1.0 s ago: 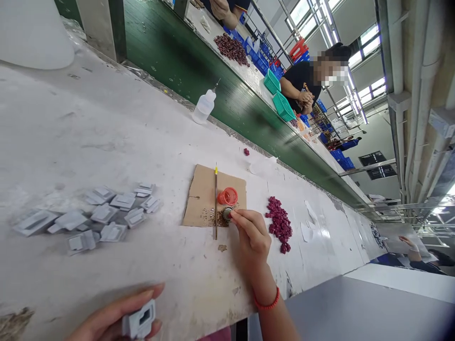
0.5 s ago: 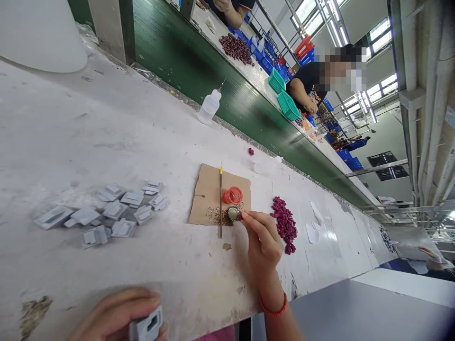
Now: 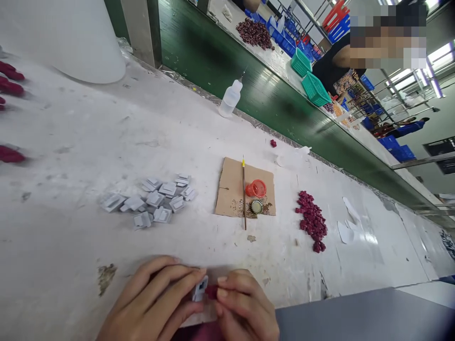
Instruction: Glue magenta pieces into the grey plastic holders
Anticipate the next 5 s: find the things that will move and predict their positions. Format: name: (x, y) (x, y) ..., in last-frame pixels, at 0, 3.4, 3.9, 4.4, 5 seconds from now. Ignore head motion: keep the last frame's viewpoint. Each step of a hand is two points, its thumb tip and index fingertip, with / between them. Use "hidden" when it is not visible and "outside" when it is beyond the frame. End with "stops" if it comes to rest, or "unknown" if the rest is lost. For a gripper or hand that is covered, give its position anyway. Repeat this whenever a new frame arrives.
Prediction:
grey plastic holder: (143, 220) hidden hidden (199, 277) (201, 272)
small magenta piece: hidden (259, 206) (263, 208) (215, 288) (209, 280)
right hand: (224, 303)/(220, 297) (269, 215)/(259, 206) (274, 218)/(267, 211) (223, 298)/(221, 299) (226, 310)/(213, 294)

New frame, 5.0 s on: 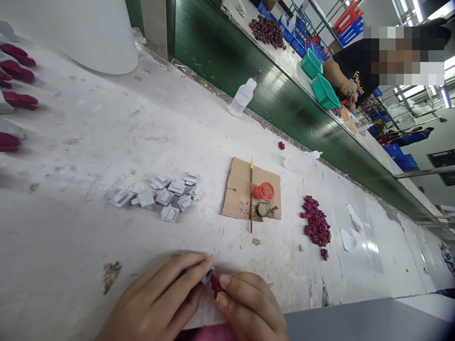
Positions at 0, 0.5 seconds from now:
small magenta piece: (216, 284) (211, 276)
right hand: (232, 317)/(221, 300) (226, 295)/(215, 288)

